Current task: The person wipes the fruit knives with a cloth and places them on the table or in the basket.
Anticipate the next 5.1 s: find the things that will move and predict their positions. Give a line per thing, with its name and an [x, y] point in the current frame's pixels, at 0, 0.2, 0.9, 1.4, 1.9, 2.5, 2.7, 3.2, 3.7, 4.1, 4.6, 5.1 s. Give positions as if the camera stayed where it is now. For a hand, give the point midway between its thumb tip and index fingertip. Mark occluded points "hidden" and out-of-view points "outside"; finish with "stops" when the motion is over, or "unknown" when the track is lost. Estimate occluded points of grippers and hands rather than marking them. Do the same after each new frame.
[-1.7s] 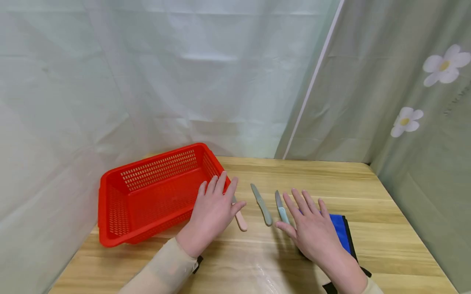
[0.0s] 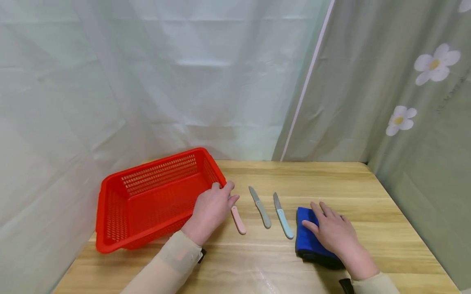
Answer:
red plastic basket: [158, 198] [161, 197] [173, 184] [177, 179] [181, 172] stops
blue cloth with black edging: [315, 238] [315, 238] [315, 238] [315, 238] [315, 238] [315, 238] [315, 238] [315, 238] [315, 238] [315, 238] [310, 226] [309, 230]
left hand: [226, 195] [226, 196] [226, 197] [226, 195] [225, 194] [227, 196] [235, 204] [238, 225] [235, 224] [233, 223] [227, 219] [224, 213]
right hand: [299, 214] [303, 217] [294, 219] [294, 220] [296, 223] [292, 223] [292, 222] [292, 221] [292, 222] stops

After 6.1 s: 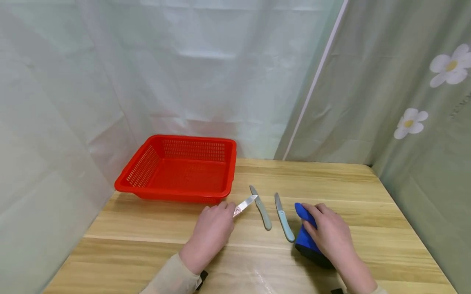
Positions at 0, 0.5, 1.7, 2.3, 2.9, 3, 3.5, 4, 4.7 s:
pink-handled fruit knife: [237, 211] [247, 200] [256, 199] [259, 189] [259, 184] [259, 184] [260, 184] [258, 184] [253, 183]
blue cloth with black edging: [311, 236] [304, 229] [280, 216] [275, 214] [277, 212] [278, 211] [283, 209] [290, 208] [292, 205]
left hand: [222, 217] [227, 208] [234, 203] [236, 198] [235, 196] stops
right hand: [296, 213] [287, 208] [260, 201] [252, 199] [257, 196] [257, 196] [265, 193] [273, 190] [278, 188]

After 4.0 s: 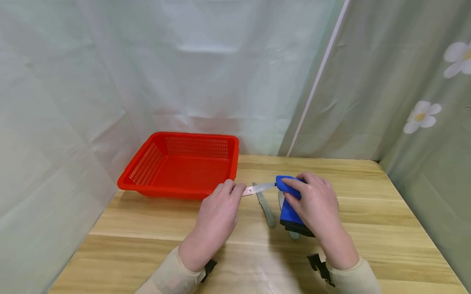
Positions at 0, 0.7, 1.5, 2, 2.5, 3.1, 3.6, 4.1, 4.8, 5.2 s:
blue cloth with black edging: [293, 207] [296, 204] [277, 212] [279, 213] [285, 211] [294, 208] [299, 208] [297, 207] [288, 209] [280, 212]
right hand: [276, 188] [281, 186] [254, 196] [256, 197] [265, 193] [276, 189] [282, 188] [281, 187] [269, 191] [258, 196]

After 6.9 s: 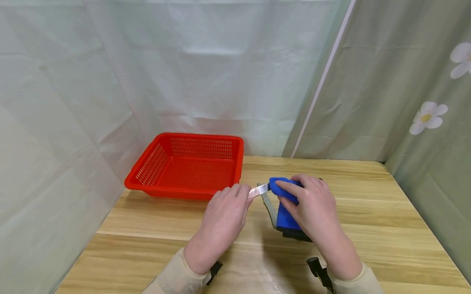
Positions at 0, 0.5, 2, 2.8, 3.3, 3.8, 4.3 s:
blue cloth with black edging: [290, 210] [296, 206] [281, 216] [290, 211] [297, 209] [300, 209] [304, 210]
right hand: [270, 193] [277, 188] [256, 200] [268, 194] [276, 190] [282, 190] [286, 190]

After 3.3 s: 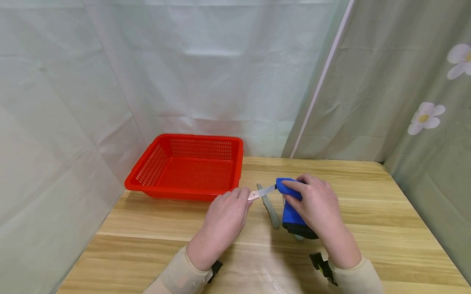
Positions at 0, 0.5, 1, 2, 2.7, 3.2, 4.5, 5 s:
pink-handled fruit knife: [253, 196] [254, 194] [249, 193] [229, 174] [222, 165] [223, 167] hidden hidden
left hand: [241, 201] [241, 201] [235, 198] [215, 180] [210, 172] [212, 174] [215, 181] [218, 183]
right hand: [276, 191] [281, 191] [285, 191] [279, 186] [269, 183] [266, 184] [267, 184] [272, 187]

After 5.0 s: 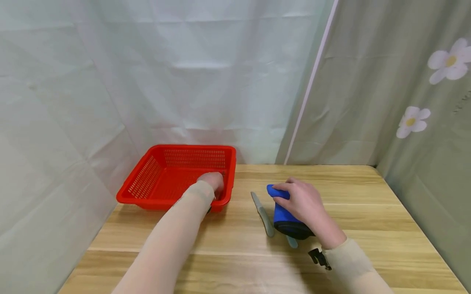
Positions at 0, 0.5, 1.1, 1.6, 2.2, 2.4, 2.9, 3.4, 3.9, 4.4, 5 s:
blue cloth with black edging: [288, 212] [289, 212] [293, 218] [298, 222] [303, 225] [303, 226] [303, 229] [305, 233] stops
right hand: [265, 194] [266, 193] [269, 198] [273, 203] [279, 206] [280, 207] [279, 211] [281, 214] stops

